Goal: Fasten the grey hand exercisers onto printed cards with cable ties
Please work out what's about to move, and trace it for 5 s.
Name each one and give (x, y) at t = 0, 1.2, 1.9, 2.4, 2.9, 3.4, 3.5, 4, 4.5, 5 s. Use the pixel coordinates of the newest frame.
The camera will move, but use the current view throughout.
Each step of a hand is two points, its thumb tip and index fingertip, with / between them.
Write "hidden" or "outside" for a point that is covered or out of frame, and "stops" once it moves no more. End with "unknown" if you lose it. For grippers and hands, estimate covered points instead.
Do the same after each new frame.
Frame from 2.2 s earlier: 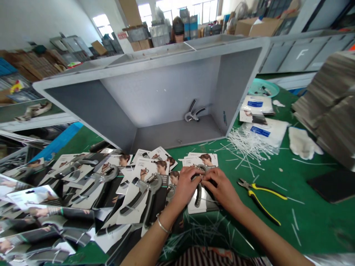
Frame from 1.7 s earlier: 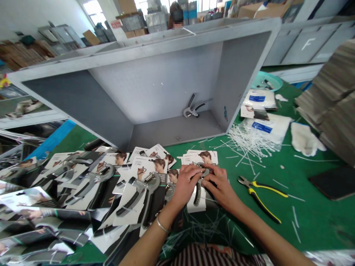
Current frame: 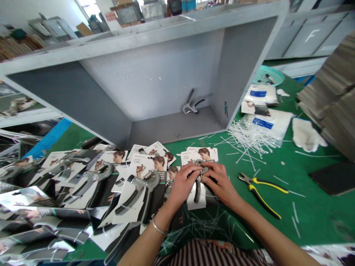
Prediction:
left hand: (199, 171)/(205, 170) (202, 181)/(203, 183) (196, 203)/(191, 195) (182, 197)/(186, 196) (189, 195)/(192, 195) (191, 197)/(193, 197) (191, 197)/(194, 197) (191, 198)/(195, 193) (188, 198)/(192, 195) (189, 197)/(189, 191)
right hand: (203, 177)/(202, 180) (205, 175)/(206, 172) (204, 202)/(203, 201) (199, 200)/(197, 202) (198, 196)/(201, 199) (196, 197)/(198, 200) (196, 197)/(197, 199) (196, 200)/(197, 201) (196, 200)/(197, 200) (196, 200)/(195, 203)

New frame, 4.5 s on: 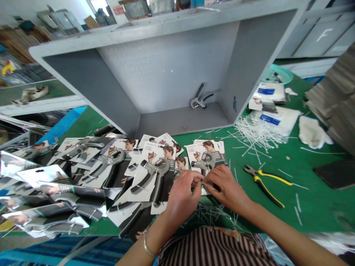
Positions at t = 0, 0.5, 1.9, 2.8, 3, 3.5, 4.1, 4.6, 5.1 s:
grey hand exerciser: (206, 162) (206, 161) (214, 169) (220, 167) (227, 165) (204, 144) (208, 147) (174, 136) (118, 158)
printed backing card: (205, 169) (205, 169) (214, 172) (219, 170) (227, 167) (208, 156) (212, 156) (172, 138) (121, 163)
yellow and black cutting pliers: (261, 179) (261, 179) (237, 196) (237, 196) (237, 196) (221, 201) (217, 194) (225, 194) (269, 174)
left hand: (198, 182)/(203, 179) (198, 183)/(198, 178) (211, 181)/(206, 169) (207, 174)/(205, 161) (216, 173)/(212, 162) (199, 157)/(197, 149) (202, 158)/(201, 150) (171, 146)/(161, 138) unknown
right hand: (205, 185)/(206, 185) (205, 185)/(204, 188) (247, 202)/(231, 202) (239, 202)/(230, 211) (236, 210)/(230, 209) (231, 215)/(209, 202) (222, 204)/(209, 207) (227, 202)/(222, 195) (260, 158)/(259, 152)

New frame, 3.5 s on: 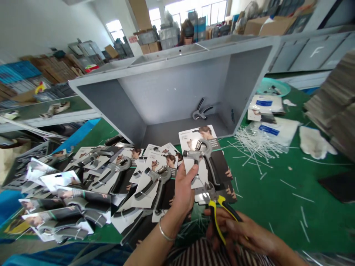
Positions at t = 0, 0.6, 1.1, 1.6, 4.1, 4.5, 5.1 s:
grey hand exerciser: (203, 154) (207, 156) (175, 146) (124, 166) stops
printed backing card: (205, 164) (210, 165) (173, 148) (127, 171) stops
yellow and black cutting pliers: (219, 209) (215, 202) (225, 204) (271, 184) (275, 185) stops
printed backing card: hidden hidden (211, 177) (211, 177) hidden (210, 200) (210, 211)
left hand: (197, 165)/(196, 158) (199, 166)/(199, 159) (171, 155)/(163, 148) unknown
right hand: (227, 223)/(207, 211) (219, 212)/(207, 215) (226, 211)/(221, 204) (259, 167)/(258, 162) unknown

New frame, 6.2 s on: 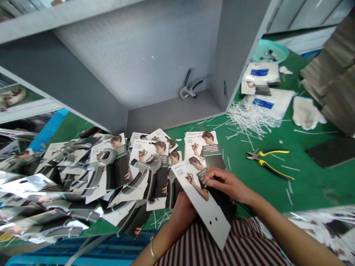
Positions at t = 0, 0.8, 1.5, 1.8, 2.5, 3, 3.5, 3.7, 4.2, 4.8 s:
printed backing card: (204, 199) (203, 185) (201, 165) (196, 166) (219, 196) (215, 196) (212, 198) (216, 209) (217, 212) (223, 195)
white cable tie: hidden hidden hidden (251, 142) (235, 149) (240, 167) (209, 170) (213, 178) (212, 179) (204, 162)
left hand: (200, 196)/(206, 200) (185, 178)/(190, 173) (191, 165)/(189, 159) (184, 171)/(183, 167) (200, 188)/(201, 183) (190, 165)/(193, 173) (194, 165)/(198, 172) (193, 169)/(198, 183) (187, 207)/(195, 211) (193, 192)/(201, 193)
right hand: (208, 182)/(205, 184) (208, 183)/(206, 188) (249, 138)/(250, 141) (254, 138)/(256, 142) (239, 146)/(237, 149) (232, 169)/(232, 165) (209, 176)/(204, 175) (207, 181)/(205, 183) (207, 182)/(206, 183) (205, 163)/(206, 165)

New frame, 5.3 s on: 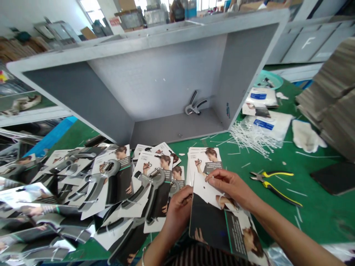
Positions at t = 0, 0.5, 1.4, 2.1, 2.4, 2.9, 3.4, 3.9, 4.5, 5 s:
printed backing card: (222, 220) (221, 225) (222, 233) (217, 232) (215, 223) (209, 179) stops
grey hand exerciser: (193, 107) (193, 107) (193, 107) (193, 107) (193, 107) (193, 107) (194, 106) (211, 153) (208, 174) (209, 172)
white cable tie: (207, 177) (209, 184) (210, 193) (211, 202) (200, 190) (202, 183) hidden hidden hidden hidden
left hand: (200, 198)/(204, 193) (201, 203)/(204, 202) (200, 213)/(199, 207) (190, 204)/(193, 194) (191, 191)/(190, 195) (191, 185)/(188, 194) (197, 195)/(194, 201) (190, 173)/(185, 160) (200, 167)/(208, 164) (211, 169)/(216, 169)
right hand: (210, 180)/(208, 181) (210, 186)/(208, 187) (210, 198)/(208, 200) (201, 212)/(202, 206) (200, 209)/(203, 210) (213, 127)/(208, 126) (196, 98)/(195, 100) (222, 157)/(230, 158) (219, 187)/(216, 186) (214, 172)/(214, 175)

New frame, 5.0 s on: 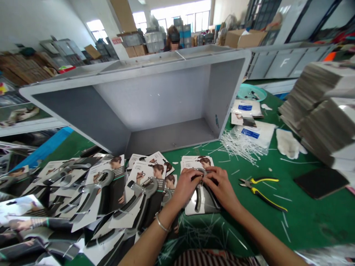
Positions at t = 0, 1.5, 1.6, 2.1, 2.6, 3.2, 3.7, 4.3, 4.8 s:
left hand: (201, 177)/(205, 176) (205, 187)/(206, 191) (207, 196)/(208, 201) (195, 205)/(190, 197) (187, 200)/(191, 201) (196, 201)/(199, 199) (197, 201)/(200, 199) (193, 203)/(197, 201) (193, 205)/(192, 198)
right hand: (204, 180)/(204, 183) (204, 178)/(202, 172) (203, 178)/(200, 172) (204, 204)/(205, 206) (199, 203)/(197, 206) (206, 202)/(208, 206) (203, 201)/(206, 205) (199, 204)/(199, 206) (202, 204)/(202, 205)

